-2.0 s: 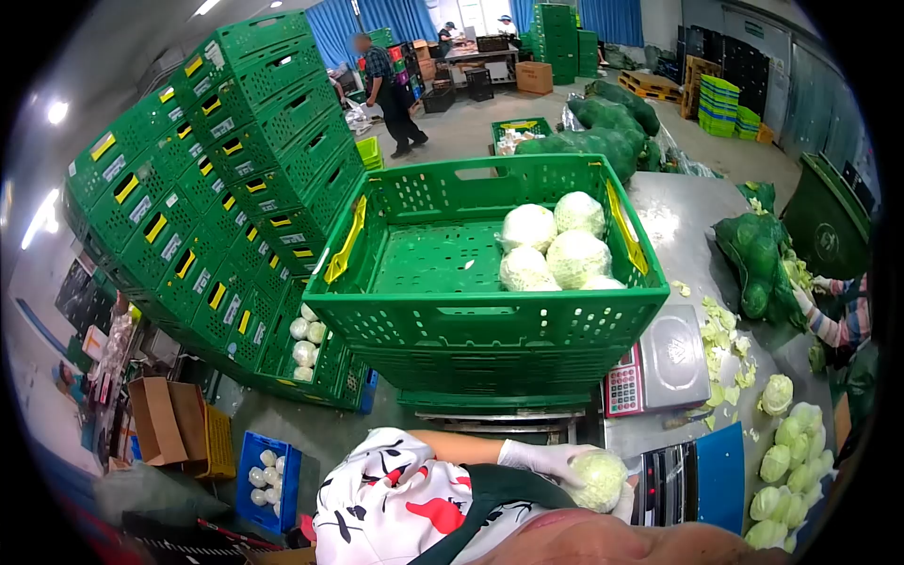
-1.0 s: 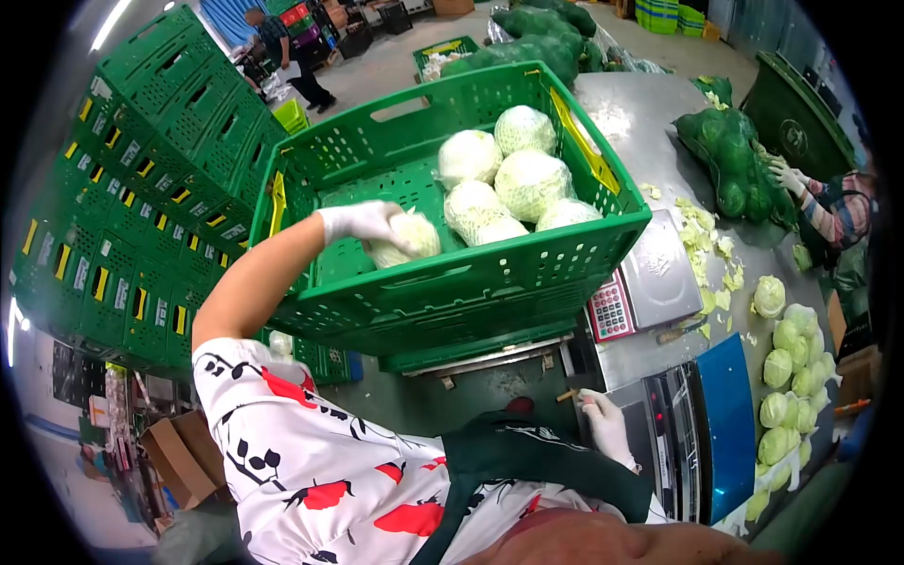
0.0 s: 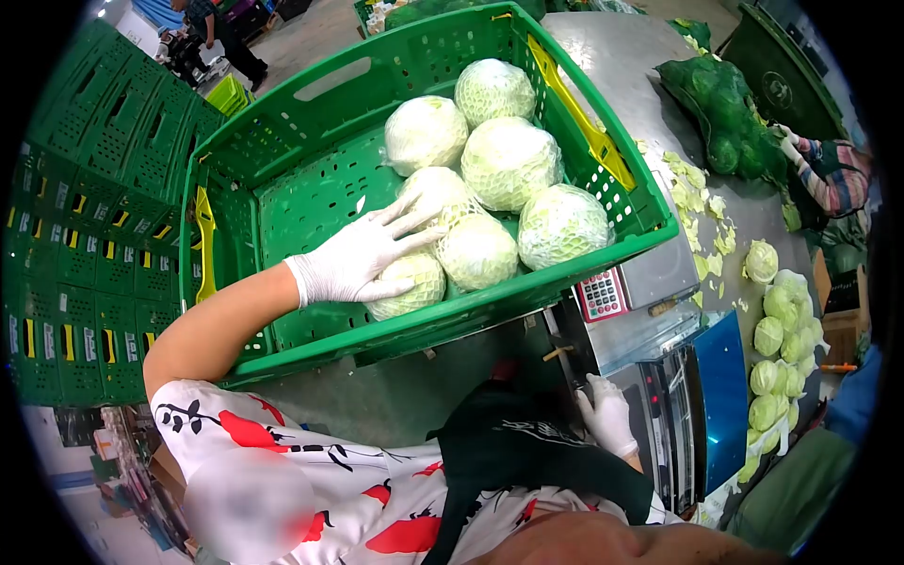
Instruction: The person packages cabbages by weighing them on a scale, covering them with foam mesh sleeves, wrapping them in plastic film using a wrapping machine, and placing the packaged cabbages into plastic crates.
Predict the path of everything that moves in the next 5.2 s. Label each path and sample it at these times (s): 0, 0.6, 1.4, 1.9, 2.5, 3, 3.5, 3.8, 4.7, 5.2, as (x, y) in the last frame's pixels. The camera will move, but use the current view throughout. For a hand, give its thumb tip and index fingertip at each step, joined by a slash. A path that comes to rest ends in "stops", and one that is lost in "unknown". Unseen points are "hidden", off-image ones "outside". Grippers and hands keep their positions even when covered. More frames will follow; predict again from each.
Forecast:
pale green cabbage: (760, 261) (760, 261) (760, 261) (760, 261) (762, 268) (774, 326) (772, 324) (769, 305) (717, 227) (728, 290)
white foam mesh sleeve: hidden hidden (766, 435) (766, 435) (764, 435) (745, 441) (757, 393) (749, 373) (720, 312) (709, 237)
loose outer cabbage leaf: hidden hidden hidden hidden hidden (732, 343) (726, 315) (713, 296) (665, 305) (717, 200)
left hand: (414, 286)/(443, 228) (521, 243)/(550, 171) (793, 156)/(798, 110) (775, 270)/(750, 247) (773, 263)/(759, 259) (782, 324)/(776, 307) (781, 328)/(773, 300) (776, 307)/(763, 278) (710, 216)/(726, 217) (735, 289)/(729, 269)
right hand: (580, 395)/(592, 376) (592, 400)/(607, 383) (734, 409)/(743, 404) (738, 404)/(755, 397) (793, 419)/(795, 425) (778, 415)/(787, 413) (791, 362)/(807, 325) (777, 339)/(794, 307) (730, 357)/(730, 352) (810, 271)/(820, 259)

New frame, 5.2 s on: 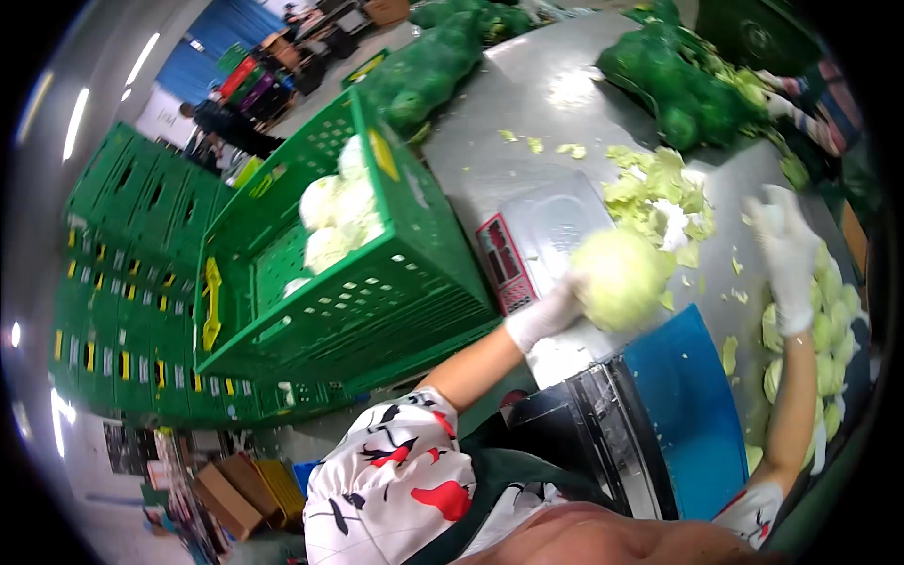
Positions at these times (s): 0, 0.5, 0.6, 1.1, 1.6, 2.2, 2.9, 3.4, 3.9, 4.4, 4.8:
pale green cabbage: (617, 278) (685, 434) (690, 437) (695, 433) (695, 433) (695, 433) (684, 429) (701, 436) (696, 460) stops
white foam mesh sleeve: hidden (833, 382) (822, 432) (657, 525) (575, 507) (691, 443) (685, 430) (703, 435) (696, 460) stops
clear plastic film: hidden hidden hidden hidden hidden hidden hidden hidden hidden (633, 463) (712, 480)
left hand: (593, 274)/(620, 252) (684, 446)/(706, 388) (686, 449)/(716, 392) (658, 485)/(682, 467) (609, 482)/(606, 495) (702, 396)/(704, 371) (696, 387)/(719, 408) (720, 391)/(728, 383) (709, 427)/(718, 401) (613, 415)/(628, 399) (655, 483)/(723, 406)
right hand: (754, 213)/(769, 188) (849, 355)/(859, 319) unknown

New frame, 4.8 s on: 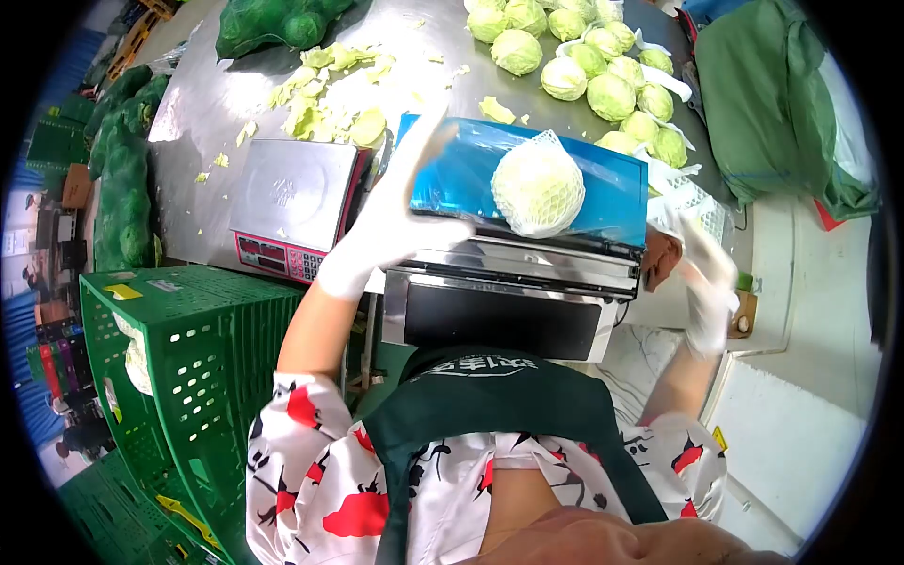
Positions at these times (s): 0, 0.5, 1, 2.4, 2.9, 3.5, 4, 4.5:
pale green cabbage: (538, 186) (532, 202) (498, 339) (432, 390) (128, 502) (211, 493) (205, 494) (201, 493)
white foam mesh sleeve: (538, 185) (532, 202) (498, 339) (433, 389) (128, 502) (211, 493) (205, 494) (201, 493)
clear plastic film: (544, 177) (527, 225) (495, 318) (434, 388) (128, 506) (211, 493) (205, 494) (201, 493)
left hand: (471, 239)/(450, 126) (522, 215)/(519, 179) (482, 327)/(495, 339) (389, 368)/(428, 332) (119, 515)/(113, 478) (190, 469)/(180, 453) (198, 471)/(197, 448) (161, 413)/(121, 388)
right hand: (658, 282)/(676, 235) (554, 233)/(554, 190) (532, 330)/(509, 332) (508, 314)/(501, 278) (412, 321)/(397, 312) (354, 340)/(352, 343) (351, 340)/(347, 339) (368, 342)/(367, 333)

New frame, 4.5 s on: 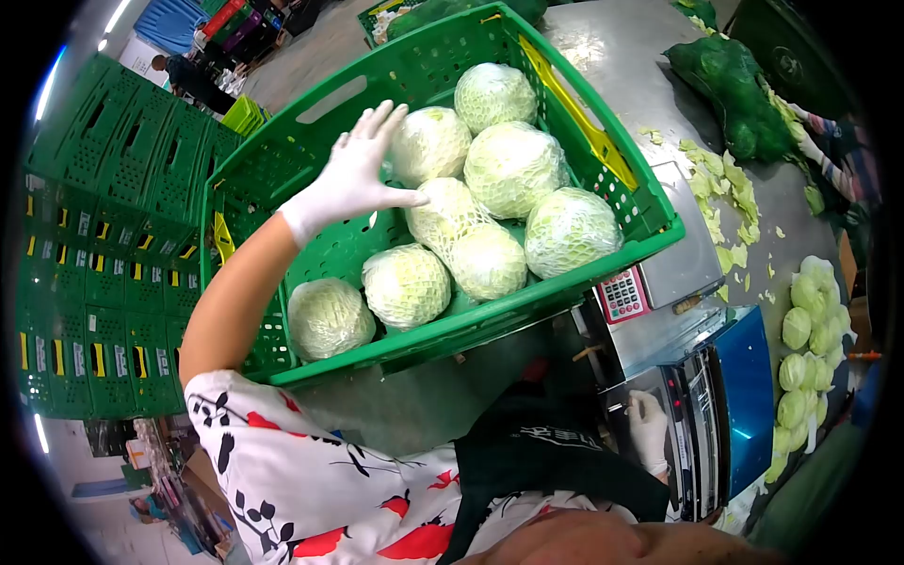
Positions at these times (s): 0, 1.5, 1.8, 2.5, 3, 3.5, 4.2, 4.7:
pale green cabbage: (795, 328) (795, 328) (793, 325) (752, 425) (753, 424) (753, 424) (745, 419) (752, 400)
white foam mesh sleeve: (813, 433) (813, 433) (813, 433) (815, 457) (728, 504) (707, 495) (747, 411) (753, 419)
left hand: (420, 209)/(400, 121) (807, 329)/(789, 302) (809, 329)/(793, 311) (765, 439)/(772, 410) (765, 469)/(770, 463) (714, 481)/(708, 492) (765, 388)/(754, 395) (780, 373)/(782, 399)
right hand: (633, 402)/(635, 395) (798, 475)/(800, 479) (811, 455)/(802, 460) unknown

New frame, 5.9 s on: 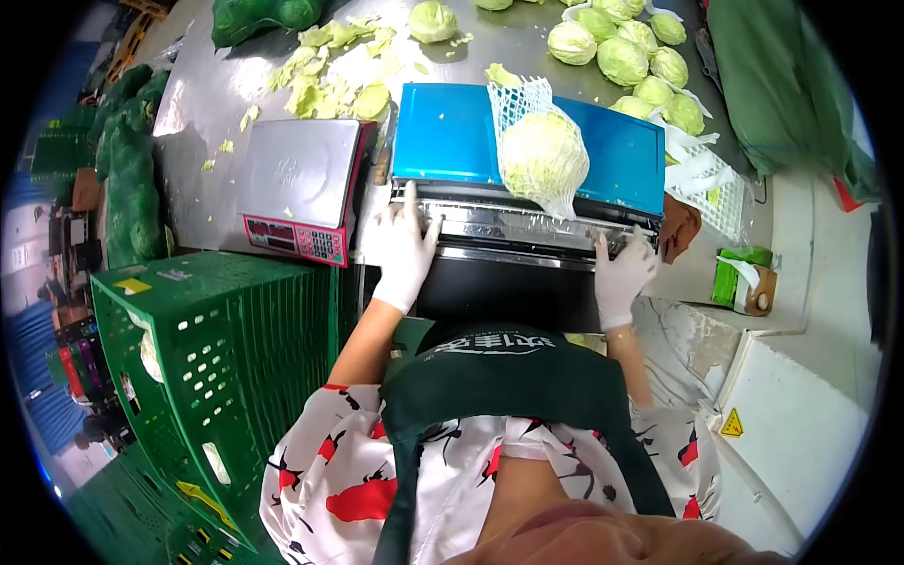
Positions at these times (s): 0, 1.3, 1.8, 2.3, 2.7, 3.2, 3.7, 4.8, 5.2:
pale green cabbage: hidden hidden hidden hidden hidden (215, 445) (215, 445) (223, 457) (236, 491)
pale green cabbage: hidden hidden hidden hidden (217, 459) (217, 459) (217, 459) (224, 466) (242, 487)
pale green cabbage: (542, 157) (535, 324) (517, 306) (521, 338) (533, 343) (325, 411) (166, 461) (186, 453) (196, 488)
green plastic crate with yellow latches: (172, 388) (172, 388) (172, 388) (172, 388) (172, 388) (172, 388) (172, 388) (194, 454) (210, 496)
white foam mesh sleeve: hidden hidden hidden hidden (217, 459) (217, 459) (217, 459) (224, 466) (242, 487)
white foam mesh sleeve: (538, 147) (533, 324) (516, 306) (520, 338) (527, 350) (315, 429) (166, 465) (184, 460) (195, 495)
clear plastic film: hidden hidden hidden hidden hidden (216, 473) (216, 473) (216, 483) (235, 509)
clear plastic film: (520, 226) (524, 290) (506, 303) (519, 338) (522, 355) (315, 430) (166, 454) (186, 454) (196, 486)
left hand: (436, 219)/(410, 184) (524, 314)/(525, 303) (449, 332)/(465, 313) (492, 351)/(491, 347) (494, 322)/(499, 301) (268, 458)/(270, 413) (139, 472)/(152, 452) (205, 524)/(207, 520) (228, 563)/(228, 557)
right hand: (608, 239)/(640, 225) (567, 315)/(548, 329) (573, 341)/(570, 333) (538, 341)/(534, 339) (515, 326)/(501, 321) (451, 327)/(436, 323) (352, 353)/(348, 354) (108, 328)/(118, 327) (113, 356)/(118, 358)

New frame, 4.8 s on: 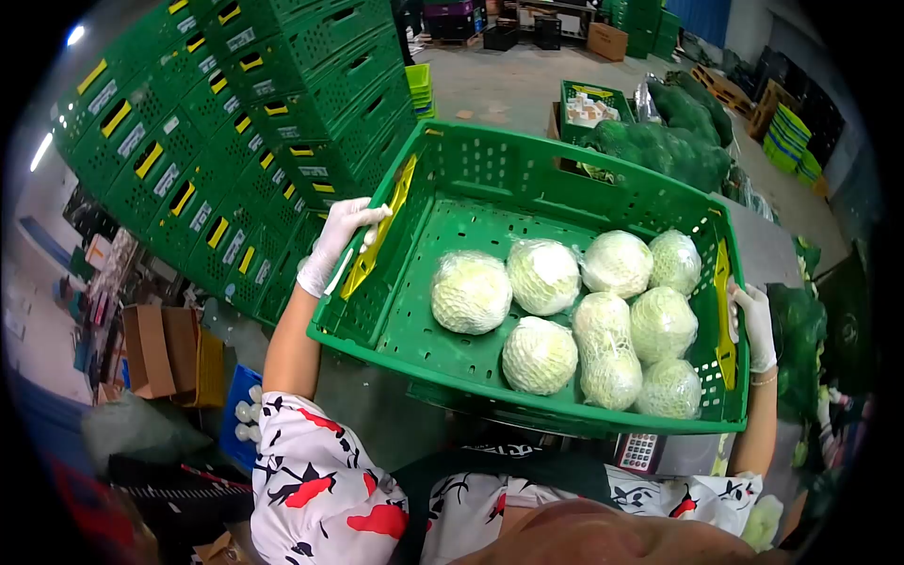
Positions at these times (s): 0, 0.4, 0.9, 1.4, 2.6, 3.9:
pale green cabbage: (538, 356) (516, 385) (359, 397) (363, 406) (406, 239) (293, 264)
pale green cabbage: (470, 292) (445, 329) (287, 405) (314, 452) (378, 261) (291, 291)
pale green cabbage: (542, 275) (508, 287) (317, 318) (298, 379) (372, 244) (322, 270)
green plastic crate with yellow latches: (537, 290) (480, 301) (304, 343) (321, 356) (364, 229) (297, 245)
white foam mesh sleeve: (470, 292) (445, 329) (287, 405) (314, 452) (378, 261) (291, 291)
white foam mesh sleeve: (542, 275) (508, 287) (317, 318) (298, 379) (372, 244) (322, 270)
clear plastic film: (470, 292) (441, 332) (283, 406) (316, 456) (383, 268) hidden
clear plastic film: (542, 275) (503, 290) (280, 334) (290, 352) (360, 227) hidden
left hand: (381, 211)/(386, 219) (302, 238)/(315, 242) (162, 370)/(174, 365) (196, 484)/(204, 485) (346, 298)/(342, 299) (269, 305)/(276, 306)
right hand: (735, 280)/(731, 298) (729, 292)/(725, 302) (482, 201)/(486, 213) (381, 223)/(394, 231) (389, 163)/(393, 162) (379, 385)/(388, 382)

